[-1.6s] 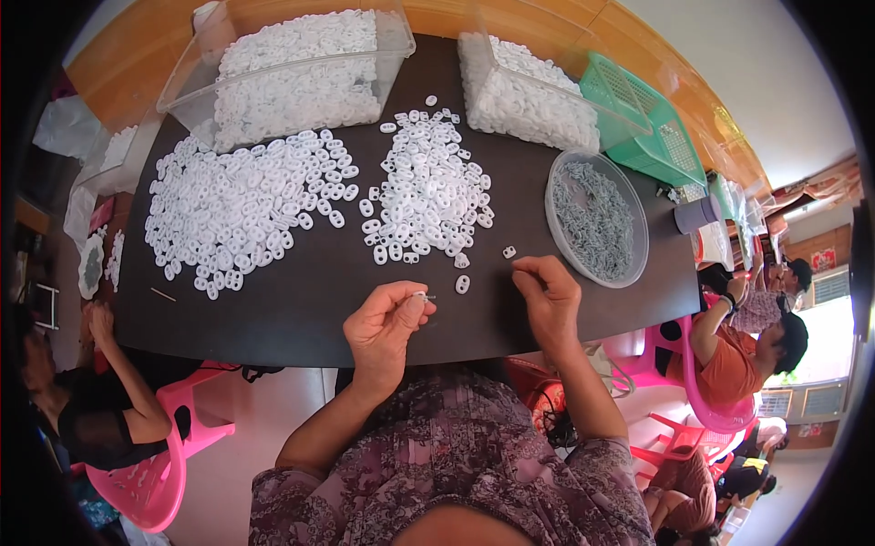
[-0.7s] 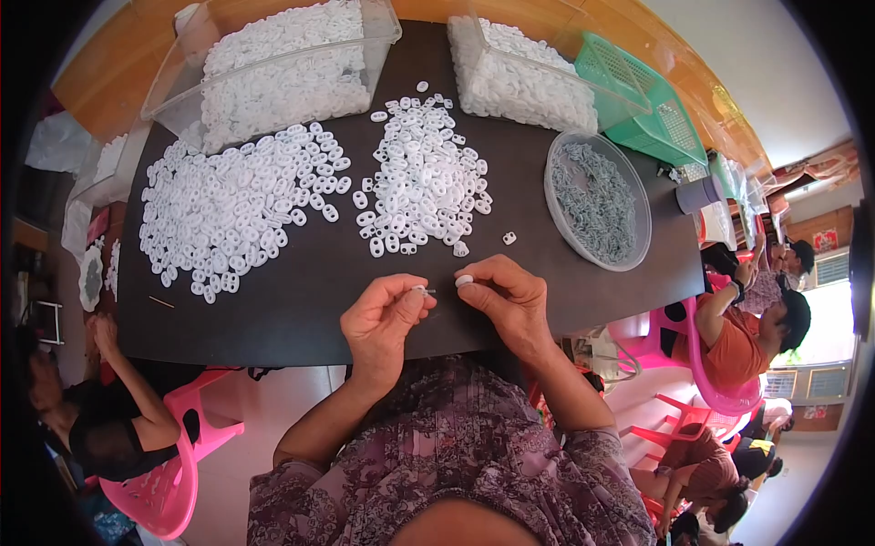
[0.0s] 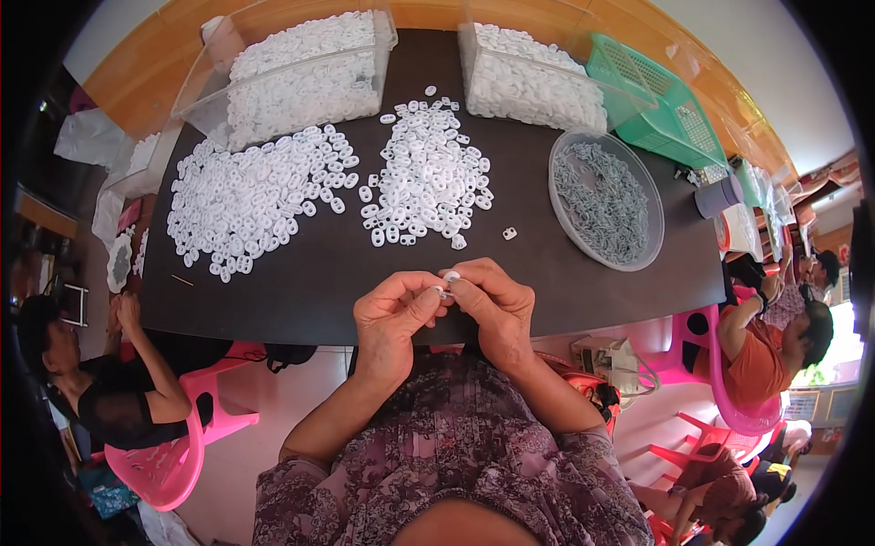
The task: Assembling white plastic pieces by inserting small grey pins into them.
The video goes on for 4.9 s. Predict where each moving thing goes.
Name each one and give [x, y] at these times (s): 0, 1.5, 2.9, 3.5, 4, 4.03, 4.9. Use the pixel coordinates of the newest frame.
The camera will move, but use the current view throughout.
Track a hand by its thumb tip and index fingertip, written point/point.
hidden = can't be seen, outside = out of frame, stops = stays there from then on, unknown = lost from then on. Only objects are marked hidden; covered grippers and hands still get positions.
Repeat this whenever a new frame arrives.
white oval plastic shell: [451, 277] [456, 280] [433, 281] [429, 284] [425, 283] stops
left hand: [434, 292]/[440, 282] [427, 281]/[433, 273] [431, 293]/[429, 273] [426, 293]/[426, 269] [415, 289]/[418, 266] stops
right hand: [458, 287]/[449, 275] [461, 284]/[456, 267] [448, 283]/[445, 273] [449, 285]/[440, 276] [431, 306]/[432, 273] stops

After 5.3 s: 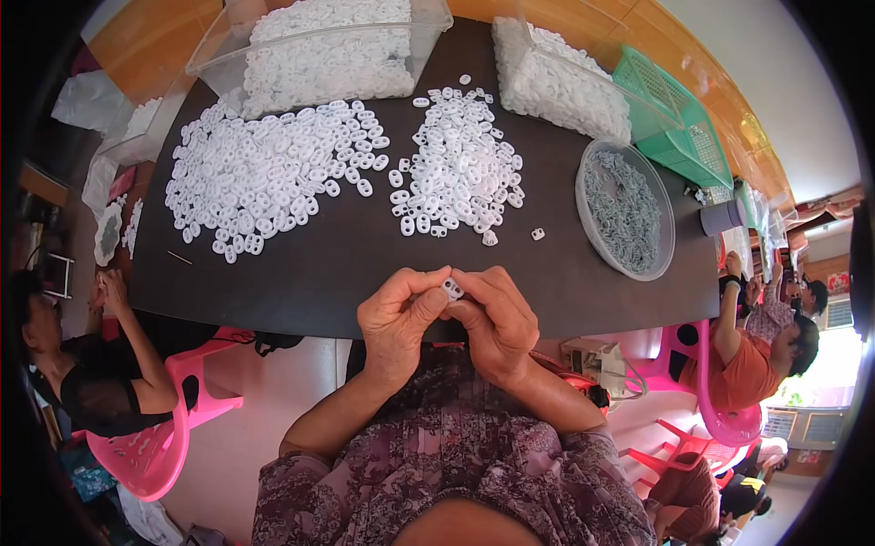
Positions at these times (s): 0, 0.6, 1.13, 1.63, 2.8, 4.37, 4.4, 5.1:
small white two-hole plastic insert: [450, 291] [443, 292] [444, 300] [439, 306] hidden hidden hidden hidden
white oval plastic shell: [453, 287] [446, 286] [445, 294] [439, 303] hidden hidden hidden hidden
left hand: [443, 293]/[447, 270] [436, 292]/[440, 268] [435, 300]/[439, 275] [428, 304]/[429, 284] [377, 232]/[376, 216] [425, 271]/[423, 267] [424, 273]/[422, 268] [418, 276]/[418, 268]
right hand: [451, 300]/[459, 272] [445, 305]/[453, 277] [436, 307]/[452, 281] [432, 308]/[445, 288] [599, 61]/[600, 51] [482, 221]/[481, 211] [471, 213]/[469, 204] [511, 196]/[511, 188]

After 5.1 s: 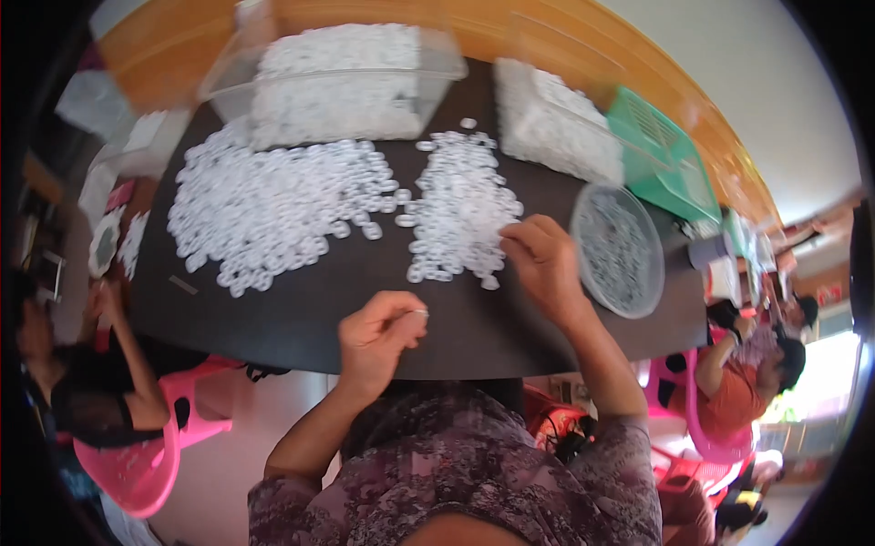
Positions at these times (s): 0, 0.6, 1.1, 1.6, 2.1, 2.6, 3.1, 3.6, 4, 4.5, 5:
small white two-hole plastic insert: [421, 314] [443, 325] [444, 323] [456, 319] [468, 321] [461, 324] [455, 324] [451, 325] [451, 327] [446, 323] [444, 319]
small grey pin: hidden hidden hidden hidden [484, 322] [469, 326] [463, 326] [460, 326] [458, 329] [451, 325] [451, 320]
left hand: [420, 318]/[420, 311] [440, 327]/[438, 312] [442, 326]/[444, 313] [457, 319]/[457, 313] [468, 323]/[467, 317] [462, 326]/[463, 320] [457, 327]/[458, 324] [452, 328]/[453, 325] [452, 330]/[452, 329] [448, 328]/[447, 322] [446, 321]/[447, 317]
right hand: [508, 242]/[508, 235] [595, 261]/[596, 255] [580, 253]/[582, 255] [596, 254]/[600, 251] [493, 326]/[493, 316] [477, 329]/[479, 315] [471, 332]/[473, 313] [469, 332]/[472, 314] [465, 334]/[467, 316] [458, 327]/[461, 315] [456, 326]/[455, 319]

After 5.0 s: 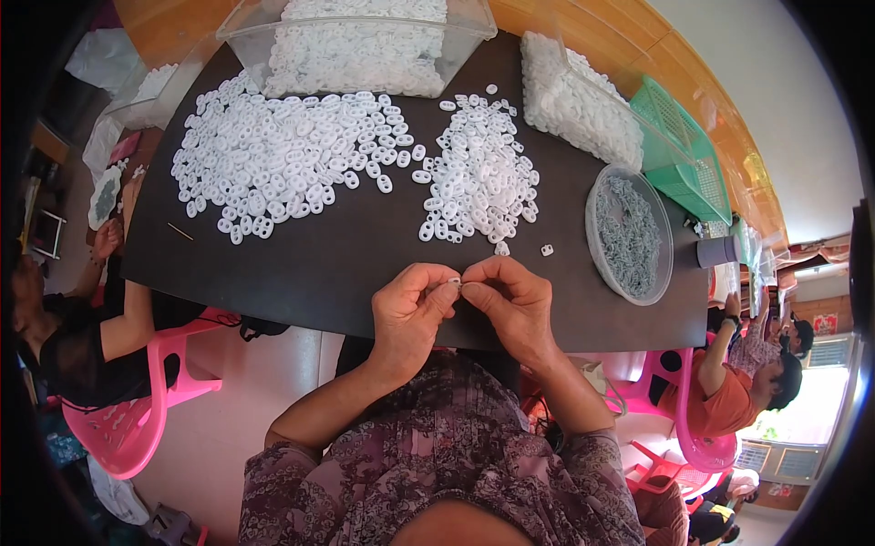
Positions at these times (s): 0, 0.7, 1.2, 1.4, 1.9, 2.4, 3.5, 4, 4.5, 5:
white oval plastic shell: hidden hidden hidden hidden [505, 222] [492, 230] [464, 277] [452, 281] stops
right hand: [465, 290]/[465, 282] [512, 277]/[512, 263] [512, 236]/[520, 226] [506, 231]/[513, 226] [505, 227]/[511, 219] [496, 231]/[507, 227] [474, 277]/[466, 264] [466, 284]/[459, 269] [467, 286]/[461, 272] [455, 299]/[461, 268]

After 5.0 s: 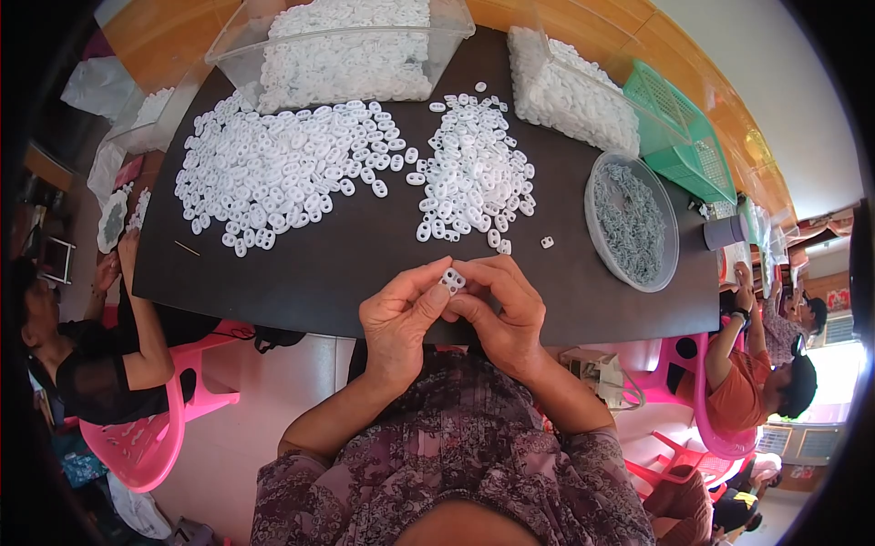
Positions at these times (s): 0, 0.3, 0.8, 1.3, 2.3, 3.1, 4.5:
small white two-hole plastic insert: [448, 283] [449, 287] [443, 290] [444, 293] [444, 307] [446, 298] hidden
white oval plastic shell: [453, 278] [453, 282] [443, 285] [446, 287] [444, 303] [447, 295] hidden
left hand: [445, 288]/[446, 258] [441, 292]/[443, 263] [433, 295]/[433, 273] [433, 297]/[434, 276] [434, 315]/[433, 290] [438, 300]/[439, 279] [545, 252]/[544, 251]
right hand: [457, 297]/[459, 265] [455, 300]/[457, 268] [446, 301]/[450, 268] [440, 306]/[453, 276] [438, 312]/[450, 286] [445, 298]/[458, 285] [641, 156]/[644, 152]

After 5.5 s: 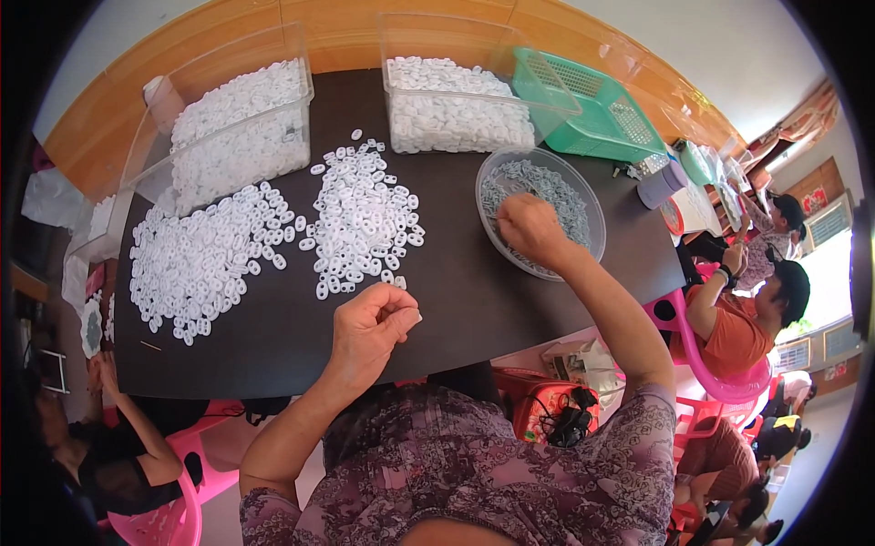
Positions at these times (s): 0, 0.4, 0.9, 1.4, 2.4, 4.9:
small white two-hole plastic insert: [417, 317] [409, 327] [406, 334] [398, 336] [351, 329] [291, 330]
small grey pin: hidden [507, 232] [447, 251] [424, 281] [397, 307] [326, 322]
left hand: [417, 312]/[414, 310] [409, 317]/[409, 315] [408, 323]/[406, 321] [405, 329]/[403, 325] [355, 328]/[358, 318] [306, 328]/[312, 322]
right hand: [506, 220]/[505, 218] [513, 220]/[514, 220] [455, 254]/[447, 233] [438, 269]/[430, 244] [402, 308]/[404, 306] [342, 289]/[322, 282]

